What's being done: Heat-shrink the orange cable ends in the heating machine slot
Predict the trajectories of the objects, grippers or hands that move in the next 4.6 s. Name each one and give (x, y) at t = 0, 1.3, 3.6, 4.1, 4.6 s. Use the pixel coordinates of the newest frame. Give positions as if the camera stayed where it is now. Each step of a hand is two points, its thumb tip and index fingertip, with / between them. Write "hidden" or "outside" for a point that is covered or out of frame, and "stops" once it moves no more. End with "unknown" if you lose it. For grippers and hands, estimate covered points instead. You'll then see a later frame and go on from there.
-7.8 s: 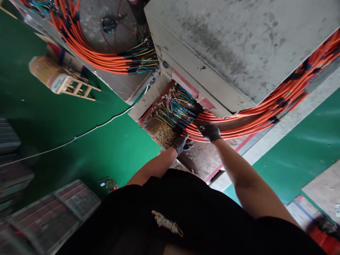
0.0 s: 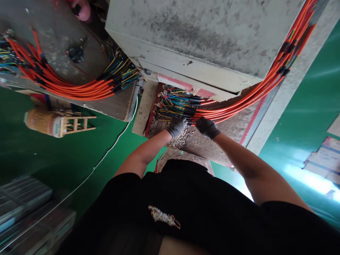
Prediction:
orange cable bundle with black sleeves: (223, 113) (228, 109) (213, 113) stops
small orange cable bundle with colored wire ends: hidden hidden (76, 76) outside hidden
left hand: (184, 124)/(184, 125) (156, 143)/(156, 142) (75, 80)/(77, 79) unknown
right hand: (196, 125)/(197, 124) (176, 107)/(181, 106) (140, 125)/(141, 128) unknown

